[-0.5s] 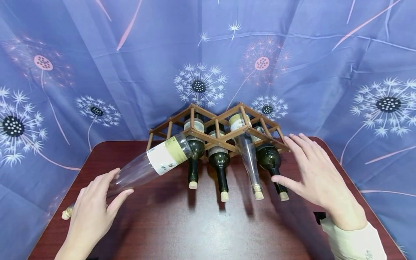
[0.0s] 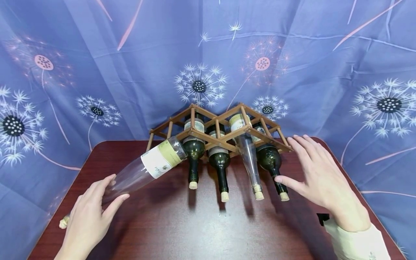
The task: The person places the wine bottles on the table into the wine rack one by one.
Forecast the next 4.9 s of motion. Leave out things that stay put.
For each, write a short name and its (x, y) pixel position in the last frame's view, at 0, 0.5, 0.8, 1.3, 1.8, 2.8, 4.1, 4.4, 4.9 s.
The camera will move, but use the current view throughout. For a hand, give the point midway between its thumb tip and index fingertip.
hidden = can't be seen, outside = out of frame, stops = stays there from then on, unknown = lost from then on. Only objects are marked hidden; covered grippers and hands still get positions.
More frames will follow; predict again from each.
clear glass wine bottle with white and yellow label: (135, 175) (134, 181) (135, 182) (137, 186) (139, 189) (148, 189) (157, 194) (160, 191) (163, 185)
left hand: (123, 187) (123, 191) (124, 194) (126, 197) (129, 200) (138, 201) (151, 208) (154, 206) (156, 199)

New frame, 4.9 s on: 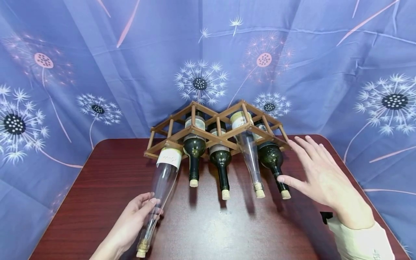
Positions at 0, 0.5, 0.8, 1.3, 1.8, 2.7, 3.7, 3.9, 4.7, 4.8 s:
clear glass wine bottle with white and yellow label: (164, 183) (167, 176) (168, 172) (170, 167) (170, 162) (170, 160) (171, 155) stops
left hand: (157, 197) (159, 190) (161, 187) (166, 182) (170, 178) (171, 174) (172, 168) stops

